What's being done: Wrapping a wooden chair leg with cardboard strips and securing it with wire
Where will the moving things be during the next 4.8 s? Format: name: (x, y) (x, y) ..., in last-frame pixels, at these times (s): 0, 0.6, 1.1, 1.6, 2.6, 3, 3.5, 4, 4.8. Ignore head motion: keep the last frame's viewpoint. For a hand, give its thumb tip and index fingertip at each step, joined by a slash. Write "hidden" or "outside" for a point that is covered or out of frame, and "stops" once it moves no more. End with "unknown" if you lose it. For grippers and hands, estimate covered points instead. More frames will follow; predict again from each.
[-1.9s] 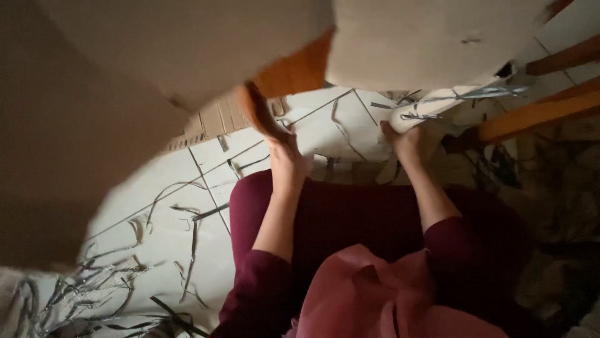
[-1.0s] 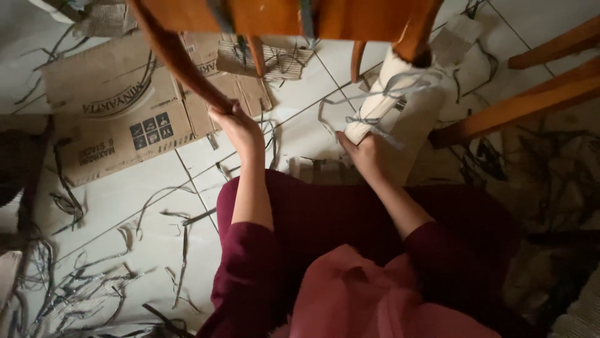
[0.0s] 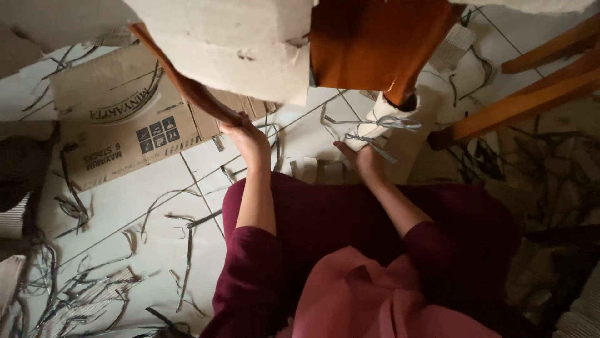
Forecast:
short gray tie strip: hidden hidden (373, 167) (428, 157) (393, 142) (372, 139) (354, 144) (353, 139) (359, 157)
left hand: (246, 117)/(225, 116) (377, 181)/(379, 161) (374, 175)/(377, 179) (338, 170)/(335, 167) (361, 145)/(352, 123) (350, 153)/(344, 126) (334, 145)/(332, 124) (336, 139)/(334, 141) (361, 171)/(360, 167)
right hand: (341, 138)/(353, 143) (363, 152)/(371, 147) (373, 160)/(375, 159) (419, 158)/(422, 153) (397, 146)/(395, 142) (393, 145)/(390, 141) (372, 142)/(373, 145) (372, 136)/(372, 137) (362, 146)/(358, 145)

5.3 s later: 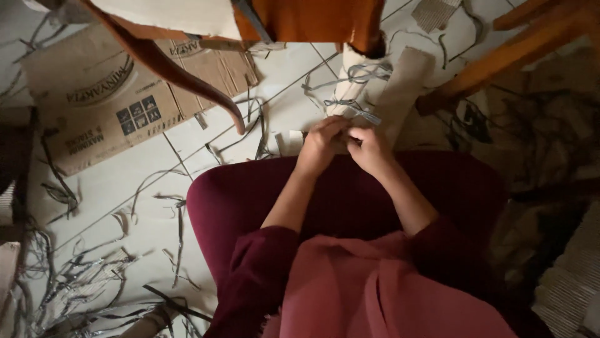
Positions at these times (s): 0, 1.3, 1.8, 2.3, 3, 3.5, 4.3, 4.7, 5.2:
short gray tie strip: (343, 134) (330, 123) (328, 120) (327, 125) (321, 128) (320, 120) (334, 124) stops
left hand: (349, 138)/(352, 124) (328, 120)/(323, 108) (327, 120)/(318, 104) (327, 126)/(330, 129) (307, 120)/(309, 106) (302, 116)/(294, 108) (331, 123)/(329, 120) (336, 124)/(330, 121) (335, 133)/(332, 127)
right hand: (346, 138)/(347, 143) (337, 129)/(329, 134) (344, 134)/(337, 135) (332, 133)/(332, 130) (326, 136)/(331, 141) (340, 128)/(342, 129) (339, 125)/(344, 130) (340, 127)/(344, 131) (340, 132)/(345, 139)

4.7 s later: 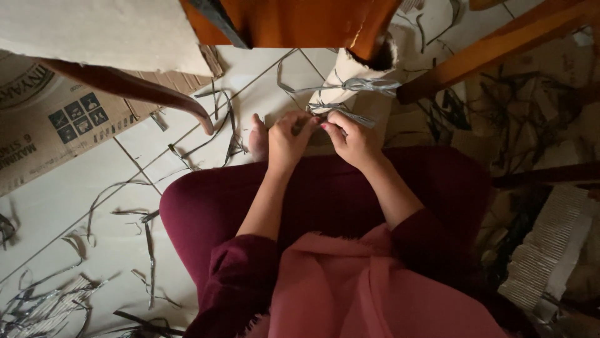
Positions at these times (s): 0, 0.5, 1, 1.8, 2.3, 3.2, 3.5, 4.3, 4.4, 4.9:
right hand: (325, 123)/(330, 127) (326, 129)/(331, 136) (314, 140)/(320, 145) (325, 126)/(334, 127) (321, 113)/(329, 116) (310, 142)/(320, 143) (307, 145)/(316, 147) (323, 132)/(325, 133) (327, 126)/(332, 119) (326, 132)/(329, 122)

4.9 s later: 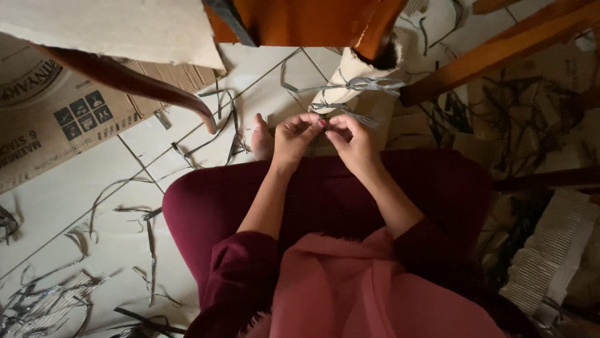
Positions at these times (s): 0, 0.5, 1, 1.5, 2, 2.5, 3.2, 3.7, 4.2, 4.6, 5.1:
left hand: (326, 122)/(322, 117) (323, 121)/(320, 118) (325, 129)/(320, 122) (322, 130)/(318, 122) (322, 129)/(318, 123) (321, 129)/(318, 122) (321, 130)/(317, 124) (316, 127)/(310, 115) (318, 126)/(318, 122) (313, 121)/(314, 119) (313, 121)/(312, 118)
right hand: (327, 133)/(330, 123) (322, 136)/(324, 126) (332, 133)/(332, 127) (333, 127)/(331, 123) (324, 123)/(324, 122) (321, 121)/(324, 119) (322, 120)/(320, 120) (319, 128)/(321, 121) (322, 124)/(323, 121) (326, 124)/(331, 118) (318, 137)/(323, 134)

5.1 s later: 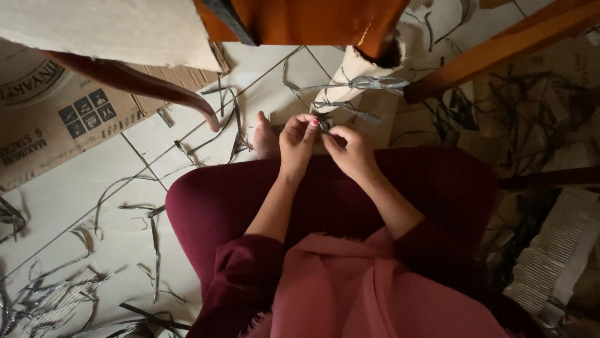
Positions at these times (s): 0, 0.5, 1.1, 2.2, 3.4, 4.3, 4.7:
wooden chair with cardboard wrapping: (262, 24) (262, 24) (262, 24) (262, 24) (262, 24) (250, 19) (234, 20)
left hand: (315, 119)/(314, 117) (309, 118)/(309, 119) (314, 119)/(313, 117) (307, 116)/(307, 111) (310, 118)/(311, 119) (302, 123)/(303, 124) (300, 124)/(308, 128)
right hand: (320, 136)/(326, 132) (333, 128)/(336, 125) (333, 130)/(332, 129) (335, 124)/(335, 123) (335, 120)/(339, 118) (343, 108)/(338, 108) (340, 138)/(344, 132)

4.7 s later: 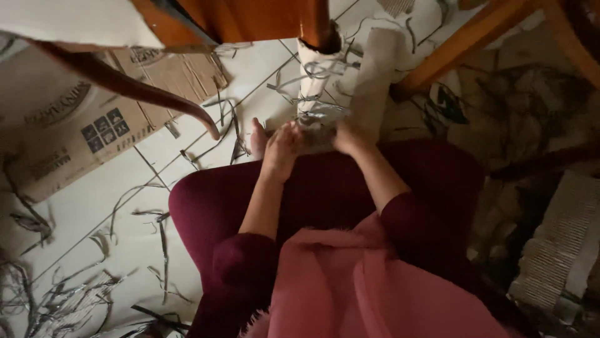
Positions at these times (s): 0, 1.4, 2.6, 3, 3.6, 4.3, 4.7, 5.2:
bunch of gray tie strips: (234, 127) (234, 127) (242, 141) (233, 127) (265, 103) (271, 112) (264, 116) (322, 105)
left hand: (290, 124)/(298, 127) (321, 181)/(319, 169) (267, 173)/(264, 170) (273, 176)/(271, 173) (268, 158)/(259, 155) (269, 132)/(257, 133) (233, 137)/(233, 115) (262, 131)/(238, 110)
right hand: (332, 138)/(336, 133) (322, 168)/(320, 160) (239, 131)/(232, 124) (233, 131)/(241, 129) (273, 116)/(274, 116) (281, 131)/(282, 132) (282, 132)/(283, 131) (336, 128)/(338, 120)

